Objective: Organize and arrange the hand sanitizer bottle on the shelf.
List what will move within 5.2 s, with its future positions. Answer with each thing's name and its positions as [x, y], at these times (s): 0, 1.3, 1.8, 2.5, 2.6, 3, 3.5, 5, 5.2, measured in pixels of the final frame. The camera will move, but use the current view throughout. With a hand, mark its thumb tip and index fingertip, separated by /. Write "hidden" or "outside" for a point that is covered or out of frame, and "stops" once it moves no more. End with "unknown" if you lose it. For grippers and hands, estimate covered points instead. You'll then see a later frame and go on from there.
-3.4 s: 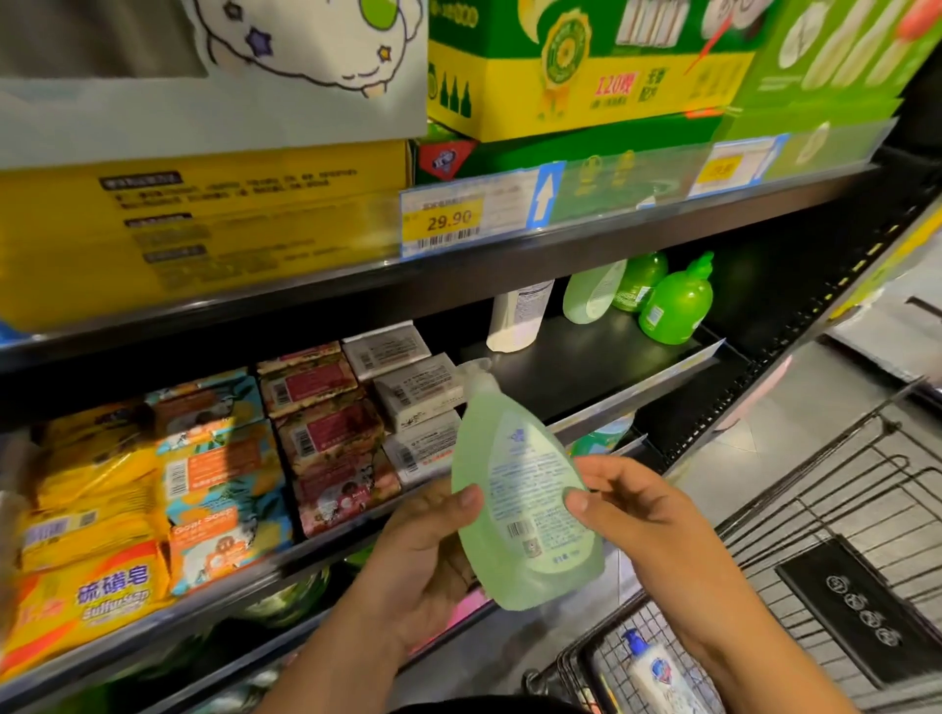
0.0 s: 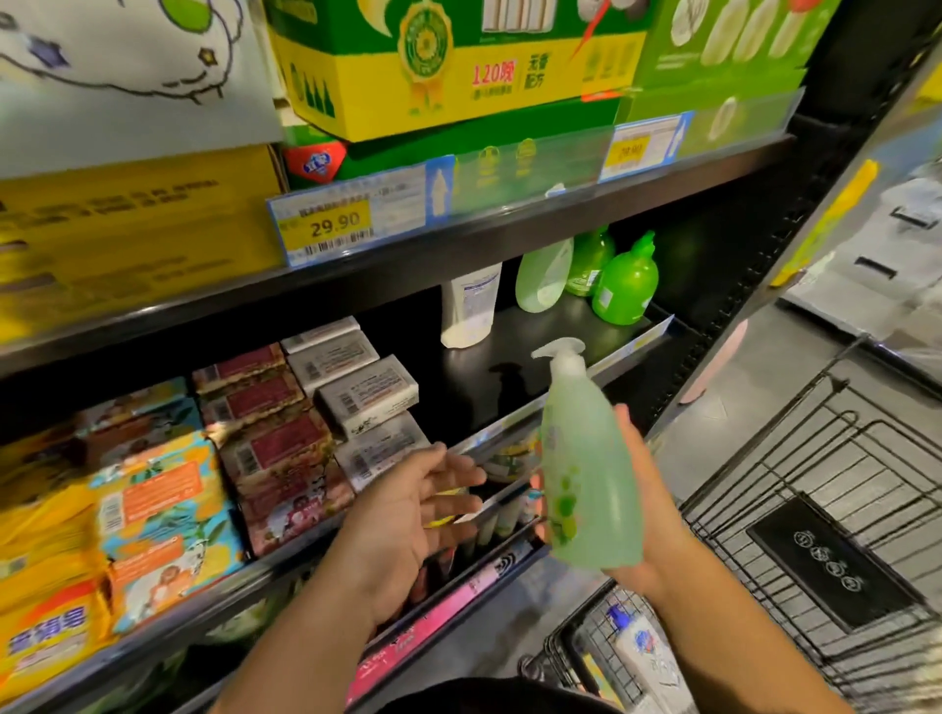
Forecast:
pale green translucent pump bottle: [587, 468] [511, 486] [568, 386] [526, 325] [523, 325] [511, 322] stops
pale green translucent pump bottle: [543, 272] [543, 272] [543, 272] [543, 272] [543, 272] [543, 272] [548, 272] [532, 422] [497, 429]
left hand: [447, 449]/[475, 468] [518, 531]/[508, 445] [497, 379]/[490, 365] [427, 399]/[406, 389] [427, 399]/[406, 390] [429, 392]/[410, 383] [433, 394]/[411, 380] [498, 424]/[488, 390] [477, 421]/[485, 417]
right hand: [608, 405]/[537, 449] [509, 536]/[526, 451] [556, 420]/[571, 359] [525, 347]/[526, 305] [524, 345]/[523, 302] [565, 299]/[574, 279] [543, 279]/[572, 251] [550, 389]/[537, 400] [533, 400]/[511, 406]

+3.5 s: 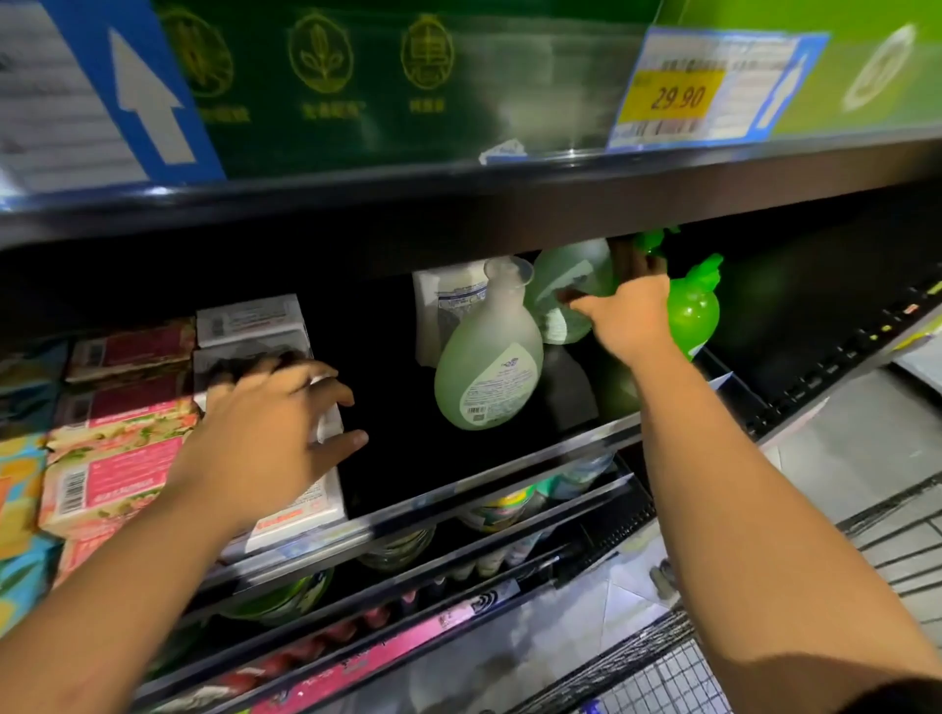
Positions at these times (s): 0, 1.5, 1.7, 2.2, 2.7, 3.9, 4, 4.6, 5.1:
pale green translucent pump bottle: [568, 289] [427, 553] [364, 554] [212, 542] [346, 508] [274, 556] [303, 541] [292, 569] [327, 626]
left hand: [365, 432]/[348, 406] [378, 537]/[380, 475] [319, 543]/[368, 516] [155, 625]/[318, 499] [267, 562]/[327, 499] [243, 513]/[338, 493] [226, 496]/[328, 477] [258, 564]/[340, 516] outside/[262, 589]
right hand: [557, 298]/[605, 267] [459, 510]/[450, 512] [436, 515]/[401, 515] [357, 544]/[348, 516] [348, 579]/[410, 518] [309, 599]/[344, 550] [336, 575]/[379, 548] [329, 604]/[371, 518] [360, 648]/[359, 544]

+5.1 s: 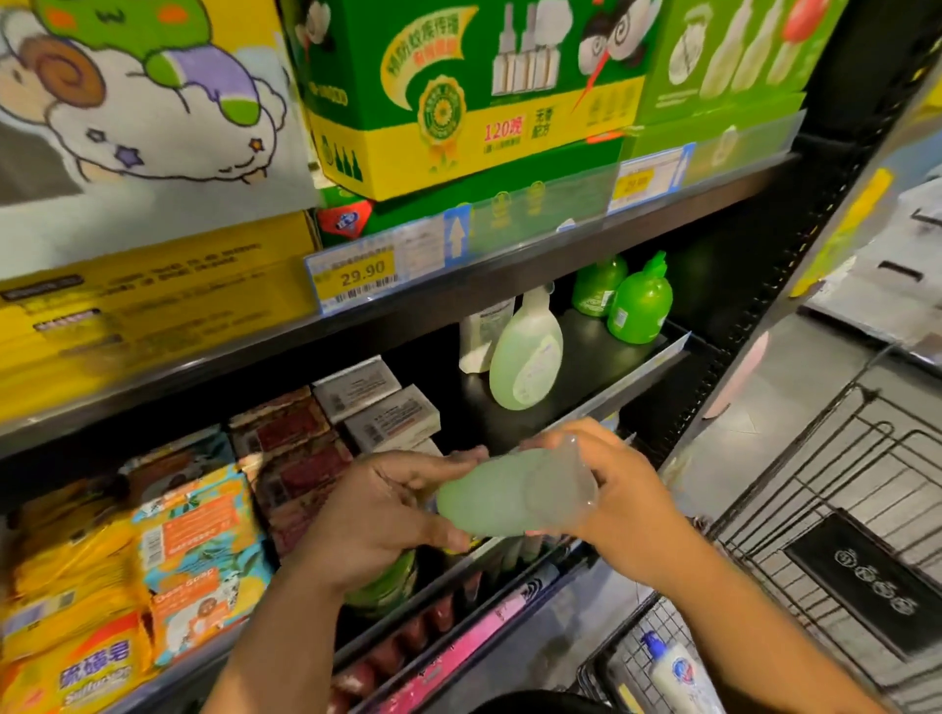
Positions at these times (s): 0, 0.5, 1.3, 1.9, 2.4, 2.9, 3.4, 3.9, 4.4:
pale green translucent pump bottle: [515, 492] [528, 483] [433, 502] [607, 475] [593, 427] [632, 316] [593, 311] [566, 291] [568, 294]
left hand: [475, 567]/[480, 475] [490, 455]/[497, 448] [437, 469]/[495, 478] [463, 423]/[529, 425] [422, 417]/[418, 401] [431, 452]/[398, 405] [458, 411]/[399, 386] [426, 440]/[392, 430] [430, 416]/[380, 398]
right hand: [522, 522]/[514, 452] [541, 481]/[527, 457] [526, 456]/[508, 458] [592, 443]/[561, 445] [584, 436]/[600, 392] [607, 321]/[643, 291] [579, 317]/[592, 296] [564, 292]/[581, 268] [612, 312]/[666, 276]

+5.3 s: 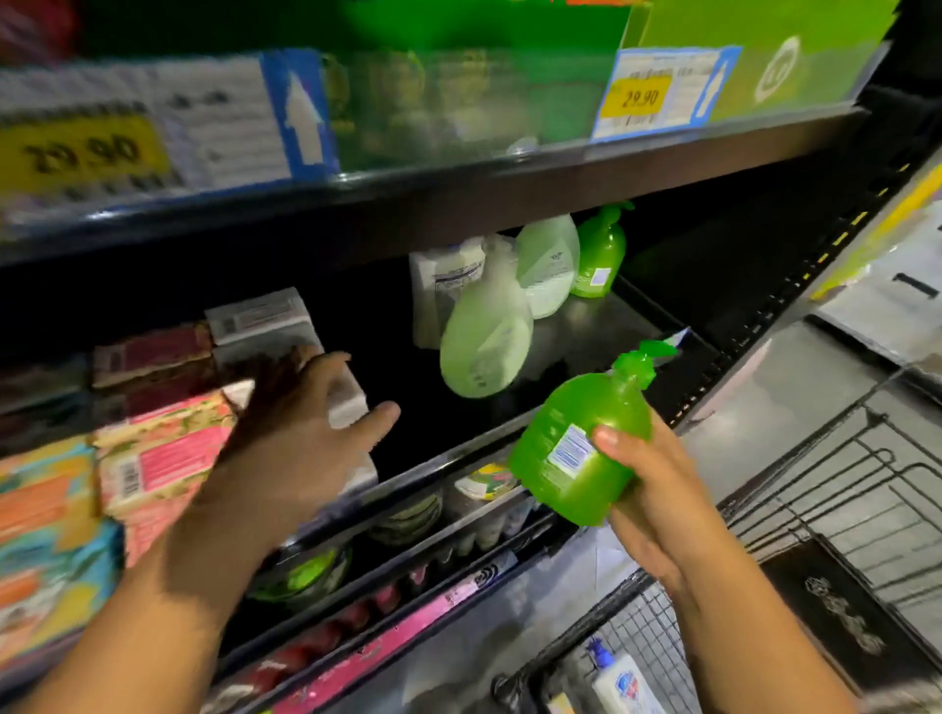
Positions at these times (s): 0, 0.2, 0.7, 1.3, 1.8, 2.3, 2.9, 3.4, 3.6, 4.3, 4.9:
bright green round pump bottle: [586, 442] [464, 592] hidden outside [229, 691] [290, 621] [327, 603] [344, 612] [341, 616] [349, 642] [297, 546]
left hand: [396, 404]/[359, 349] [497, 555]/[494, 478] [386, 558]/[396, 529] [364, 479]/[407, 487] [396, 537]/[400, 460] [385, 521]/[398, 494] [390, 524]/[424, 508] [407, 546]/[434, 520] [401, 561]/[427, 514] [400, 673]/[429, 478] [299, 444]/[413, 485]
right hand: [586, 446]/[574, 394] [510, 508]/[500, 457] [447, 552]/[446, 487] [456, 540]/[457, 499] [438, 512]/[457, 482] [459, 521]/[471, 485] [438, 536]/[456, 495] [441, 536]/[475, 496] [439, 597]/[456, 499] [442, 664]/[461, 462] [508, 497]/[468, 473]

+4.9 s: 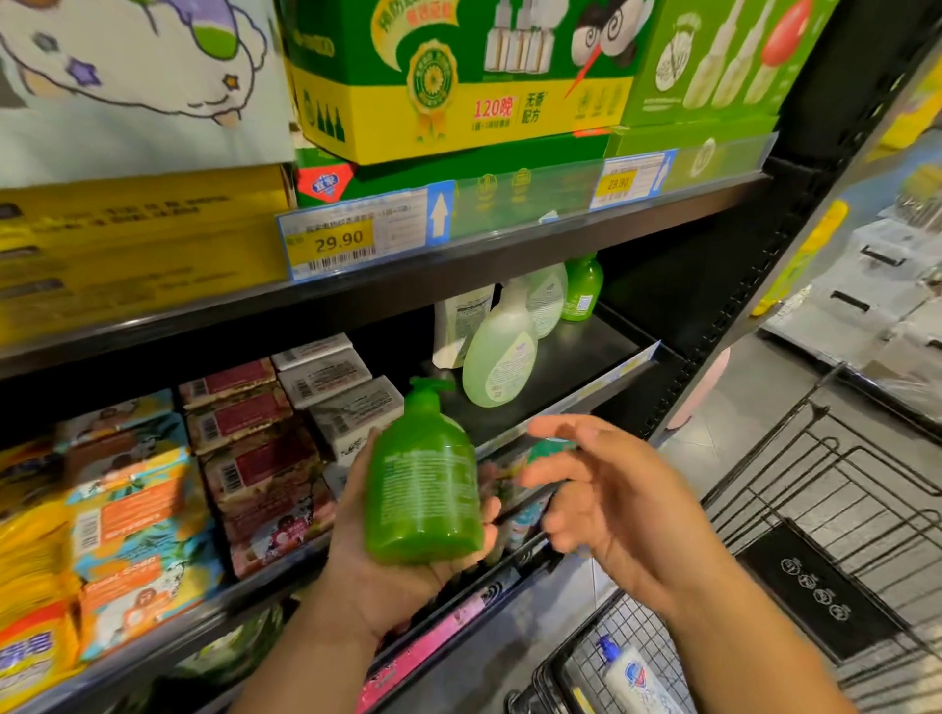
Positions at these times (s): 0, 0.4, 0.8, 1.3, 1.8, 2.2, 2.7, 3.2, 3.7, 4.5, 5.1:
bright green round pump bottle: [422, 483] [500, 489] [564, 474] [569, 459] [605, 343] [573, 329] stops
bright green round pump bottle: [581, 289] [581, 289] [581, 289] [581, 289] [581, 289] [581, 289] [581, 289] [588, 271] [617, 304] [574, 473] [524, 469]
left hand: [387, 431]/[473, 458] [430, 414]/[494, 451] [434, 410]/[478, 429] [442, 442]/[441, 437] [507, 432]/[473, 439] [498, 424]/[474, 449] [541, 406]/[525, 418] [535, 401]/[508, 423] [542, 398]/[510, 433] [579, 541]/[554, 449] [510, 466]/[501, 472]
right hand: [557, 443]/[524, 435] [493, 463]/[505, 411] [589, 432]/[537, 441] [537, 507]/[582, 414] [575, 367]/[616, 309] [552, 342]/[580, 303] [601, 292]/[610, 277] [577, 288]/[589, 256] [595, 310]/[620, 286] [563, 444]/[570, 433] [524, 467]/[531, 455]

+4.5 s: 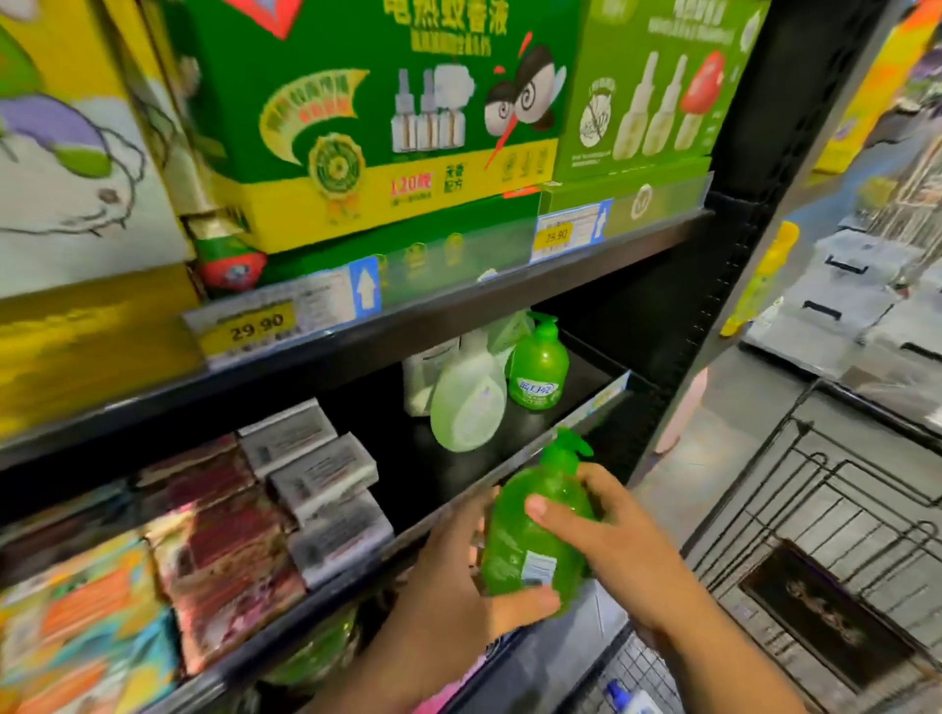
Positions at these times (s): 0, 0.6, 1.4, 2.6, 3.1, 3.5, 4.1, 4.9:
bright green round pump bottle: [539, 531] [481, 536] [477, 532] [484, 517] [497, 522] [514, 513] [439, 533] [582, 492]
left hand: [550, 604]/[519, 505] [465, 535]/[465, 534] [490, 528]/[481, 492] [492, 534]/[477, 508] [496, 568]/[465, 485] [512, 528]/[481, 482] [391, 478]/[488, 511] [461, 462]/[489, 487]
right hand: [522, 504]/[533, 487] [480, 534]/[494, 514] [521, 543]/[522, 486] [518, 534]/[510, 489] [521, 583]/[514, 483] [535, 530]/[523, 470] [547, 468]/[516, 469] [611, 448]/[549, 459]

